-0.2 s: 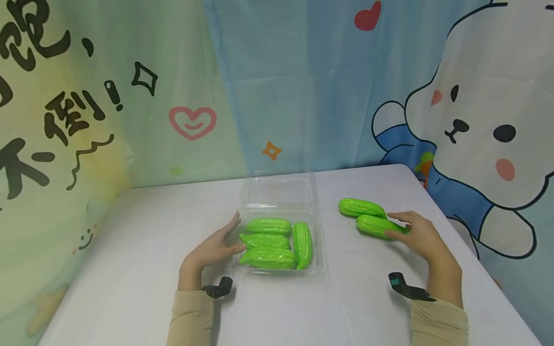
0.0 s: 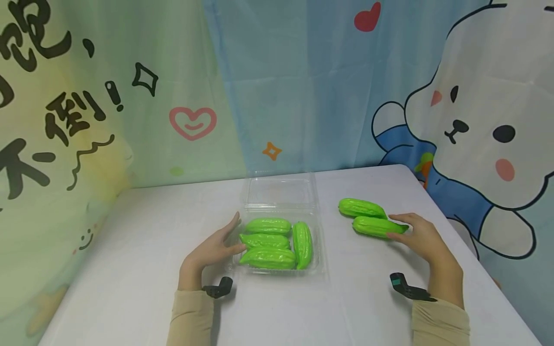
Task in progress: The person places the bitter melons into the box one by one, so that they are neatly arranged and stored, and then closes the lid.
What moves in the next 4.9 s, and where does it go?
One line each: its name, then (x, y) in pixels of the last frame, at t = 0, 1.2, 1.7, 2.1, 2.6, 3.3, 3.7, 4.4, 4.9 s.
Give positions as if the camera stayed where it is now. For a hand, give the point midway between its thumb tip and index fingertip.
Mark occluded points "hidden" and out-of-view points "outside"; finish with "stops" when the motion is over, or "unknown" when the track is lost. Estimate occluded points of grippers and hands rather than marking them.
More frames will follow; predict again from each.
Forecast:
green bitter melon: (378, 227) (378, 227) (377, 227) (376, 224) (365, 217) (326, 214) (307, 216) (277, 219) (270, 221)
right hand: (389, 224) (390, 228) (389, 228) (389, 225) (378, 217) (341, 214) (322, 215) (293, 216) (286, 219)

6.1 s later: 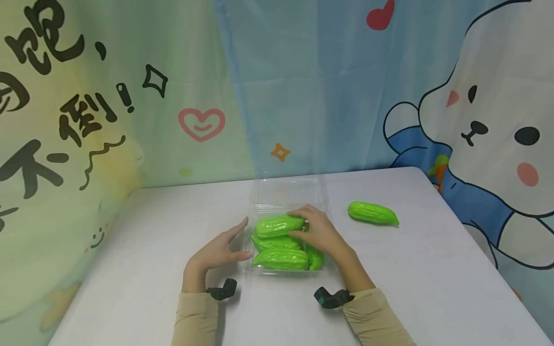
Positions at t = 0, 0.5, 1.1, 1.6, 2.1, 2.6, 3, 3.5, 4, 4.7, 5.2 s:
green bitter melon: (373, 213) (373, 213) (373, 213) (373, 213) (373, 214) (372, 212) (372, 212) (364, 207) (345, 209) (326, 223) (314, 228)
right hand: (294, 222) (302, 216) (382, 201) (388, 209) (386, 212) (387, 213) (387, 214) (380, 209) (361, 211) (339, 221) (327, 230)

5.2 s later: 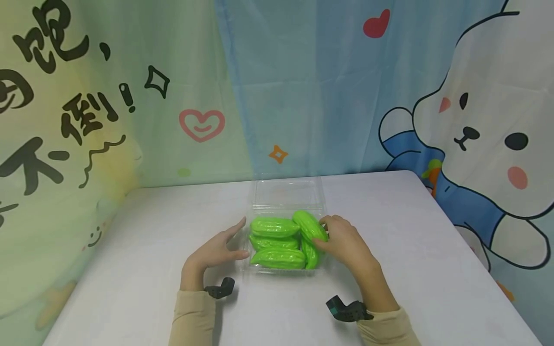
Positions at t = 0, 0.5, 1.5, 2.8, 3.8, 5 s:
right hand: (323, 230) (319, 227) (319, 231) (329, 198) (327, 195) (330, 193)

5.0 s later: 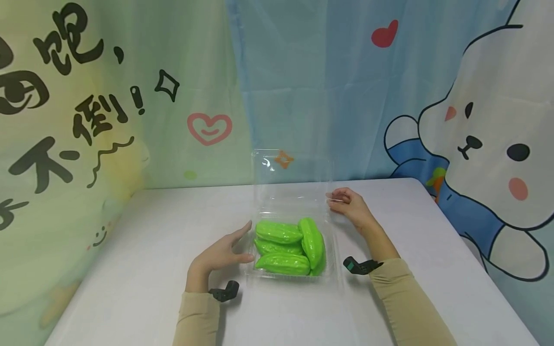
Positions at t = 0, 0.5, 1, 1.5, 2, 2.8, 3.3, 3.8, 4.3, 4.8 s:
right hand: (335, 198) (337, 204) (336, 213) (339, 215) (337, 215) (338, 225) (340, 229) (342, 243) (342, 251) (342, 250)

